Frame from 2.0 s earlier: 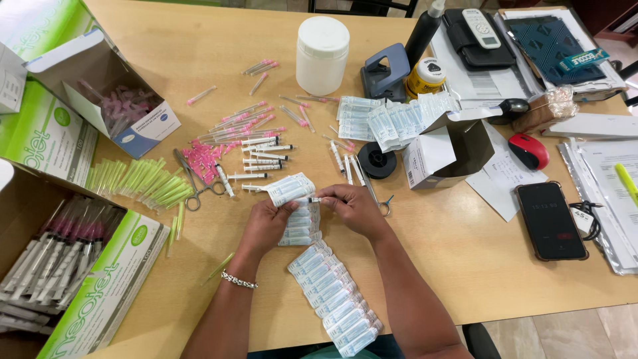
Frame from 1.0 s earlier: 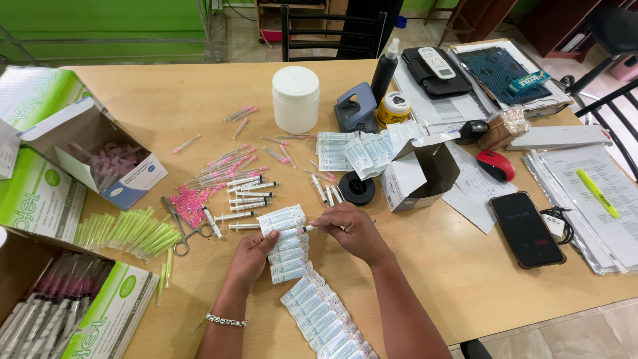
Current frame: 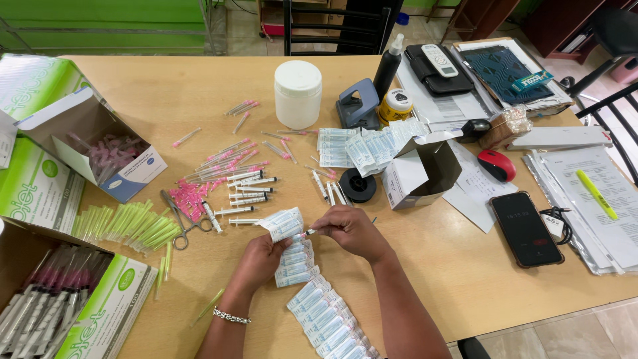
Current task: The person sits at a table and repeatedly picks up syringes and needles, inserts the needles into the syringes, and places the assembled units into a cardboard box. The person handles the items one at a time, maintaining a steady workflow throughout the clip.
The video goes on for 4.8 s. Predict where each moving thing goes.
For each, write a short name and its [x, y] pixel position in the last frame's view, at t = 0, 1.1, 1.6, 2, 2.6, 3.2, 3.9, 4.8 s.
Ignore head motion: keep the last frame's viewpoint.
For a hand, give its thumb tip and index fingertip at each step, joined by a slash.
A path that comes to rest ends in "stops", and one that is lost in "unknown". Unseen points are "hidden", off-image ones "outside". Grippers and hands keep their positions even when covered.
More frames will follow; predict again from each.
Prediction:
strip of blister-packed needles: [307, 285] [308, 277] [301, 245] [305, 277] [306, 254] [305, 269] [299, 270] [301, 272]
small clear syringe: [318, 230] [305, 198] [35, 338] hidden hidden hidden hidden hidden
small clear syringe: [212, 217] [212, 217] [212, 217] [212, 217] [253, 211] [303, 202] [311, 223] [316, 217]
left hand: [292, 236]/[292, 247] [284, 219]/[285, 228] [279, 228]/[277, 232] [289, 242]/[276, 238] [324, 205]/[316, 199] [286, 224]/[282, 222] [284, 225]/[283, 218] [282, 224]/[284, 217]
right hand: [314, 231]/[313, 228] [304, 203]/[304, 191] [27, 354]/[11, 345] outside [204, 226]/[208, 217] [291, 204]/[294, 197] [293, 229]/[294, 231] [296, 222]/[295, 223]

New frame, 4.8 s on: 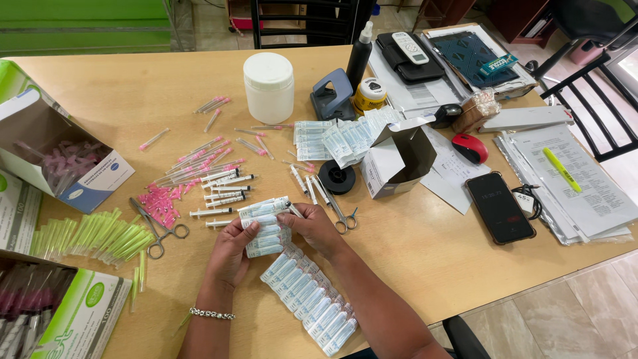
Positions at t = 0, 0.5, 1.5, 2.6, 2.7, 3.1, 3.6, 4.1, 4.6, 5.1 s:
strip of blister-packed needles: [285, 266] [269, 258] [273, 268] [280, 272] [275, 272] [279, 273] [276, 273] [275, 273] [282, 270] [277, 264]
small clear syringe: [296, 211] [292, 216] [288, 220] [285, 227] [282, 226] [290, 226] [286, 232] [279, 235] [286, 230] [303, 218]
left hand: [263, 221]/[264, 214] [233, 214]/[237, 210] [248, 222]/[248, 223] [261, 227]/[262, 226] [265, 226]/[264, 224] [271, 232]/[265, 220] [271, 235]/[260, 213] [269, 239]/[260, 215] [270, 233]/[272, 219] [256, 226]/[219, 204]
right hand: [277, 218]/[276, 219] [288, 219]/[290, 211] [287, 222]/[284, 219] [287, 227]/[279, 226] [285, 226]/[278, 226] [293, 225]/[284, 221] [288, 230]/[282, 239] [277, 235]/[275, 240] [280, 235]/[287, 235] [298, 222]/[299, 219]

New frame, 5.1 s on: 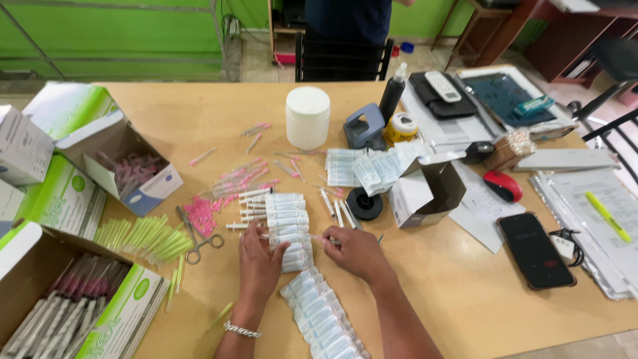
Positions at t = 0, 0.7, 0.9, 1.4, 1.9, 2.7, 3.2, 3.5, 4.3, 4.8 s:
small clear syringe: [330, 240] [315, 253] [316, 254] [291, 242] outside hidden hidden hidden hidden hidden
open green and white cardboard box: [75, 299] [75, 299] [75, 299] [75, 299] [75, 299] [75, 299] [75, 299] [75, 299] [49, 309] [46, 305]
left hand: [285, 244]/[254, 219] [305, 273]/[296, 256] [303, 272]/[300, 256] [272, 235]/[268, 226] [288, 236]/[280, 229] [289, 241]/[283, 227] [287, 245]/[280, 232] stops
right hand: [325, 243]/[326, 240] [315, 253]/[312, 251] [315, 253]/[315, 261] [288, 249]/[290, 238] outside outside outside unknown

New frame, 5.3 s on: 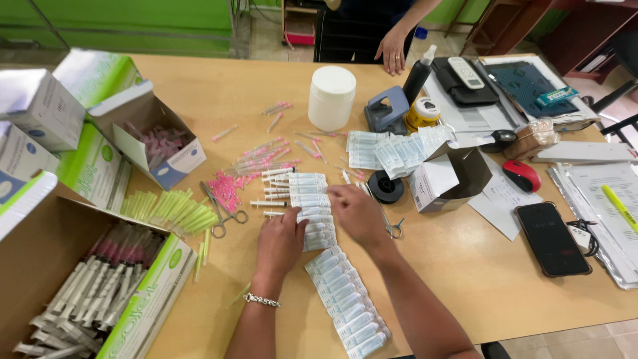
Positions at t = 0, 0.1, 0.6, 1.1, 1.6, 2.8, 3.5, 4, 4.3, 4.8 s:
strip of blister-packed needles: [325, 257] [325, 257] [325, 257] [326, 256] [314, 242] [318, 255] [321, 260] [321, 259] [318, 255] [317, 255]
small clear syringe: [346, 177] [346, 177] [346, 177] [351, 188] [362, 212] [332, 218] [337, 227] [346, 228] [354, 228] [359, 225]
left hand: [307, 223]/[300, 211] [306, 222]/[298, 211] [278, 215]/[272, 209] [314, 242]/[289, 221] [291, 209]/[290, 206] [299, 211]/[299, 209] [319, 223]/[318, 222] [321, 222]/[320, 225] [311, 218]/[310, 223] [315, 217]/[312, 218]
right hand: [334, 199]/[328, 191] [359, 200]/[354, 194] [350, 204]/[352, 195] [361, 203]/[363, 195] [362, 215]/[361, 209] [339, 222]/[332, 215] [336, 225]/[330, 226] [348, 229]/[340, 228] [356, 228]/[350, 236] [361, 225]/[355, 227]

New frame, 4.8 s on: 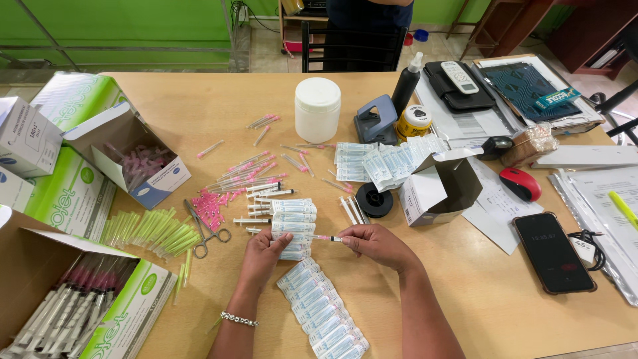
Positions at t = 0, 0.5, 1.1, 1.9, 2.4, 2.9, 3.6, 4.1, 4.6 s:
strip of blister-packed needles: [299, 270] [303, 273] [312, 283] [312, 283] [302, 277] [306, 277] [302, 297] [304, 277] [307, 267]
small clear syringe: [342, 239] [338, 237] [343, 237] [242, 229] outside hidden hidden hidden hidden
left hand: [296, 231]/[294, 232] [305, 248]/[306, 240] [320, 258]/[324, 268] [276, 228]/[275, 232] [282, 232]/[281, 229] [287, 232]/[280, 228] [287, 238]/[279, 241] [291, 241]/[282, 238] [301, 242]/[298, 238]
right hand: [344, 239]/[337, 241] [336, 242]/[331, 237] [343, 238]/[337, 227] [234, 235]/[243, 220] outside outside [213, 252]/[213, 230] [298, 232]/[307, 212] [316, 212]/[314, 202]

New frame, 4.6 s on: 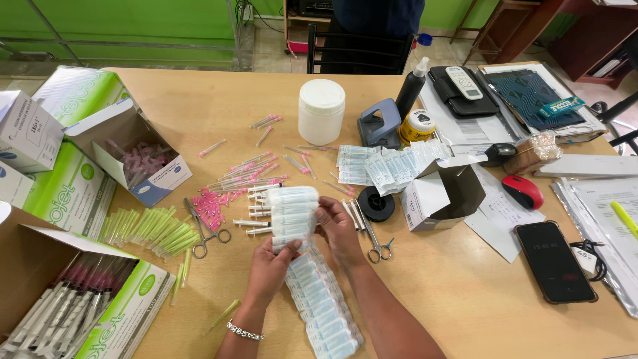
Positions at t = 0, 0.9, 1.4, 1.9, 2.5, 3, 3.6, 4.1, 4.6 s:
strip of blister-packed needles: [305, 267] [307, 264] [302, 264] [298, 269] [296, 276] [290, 274] [266, 259] [252, 255] [268, 251]
small clear syringe: [350, 214] [350, 214] [350, 214] [350, 214] [350, 214] [350, 214] [350, 214] [352, 209] [309, 212]
left hand: [299, 242]/[297, 238] [302, 243]/[301, 239] [298, 242]/[291, 234] [296, 230]/[290, 226] [290, 231]/[287, 233] [285, 228]/[282, 232] [233, 220]/[236, 226] [219, 224]/[222, 228] [247, 225]/[245, 224]
right hand: [315, 212]/[314, 203] [301, 224]/[296, 217] [305, 219]/[298, 213] [302, 225]/[299, 226] [298, 234]/[291, 232] [293, 238]/[295, 233] [356, 207]/[355, 204] [349, 218]/[360, 216] [314, 223]/[314, 209]

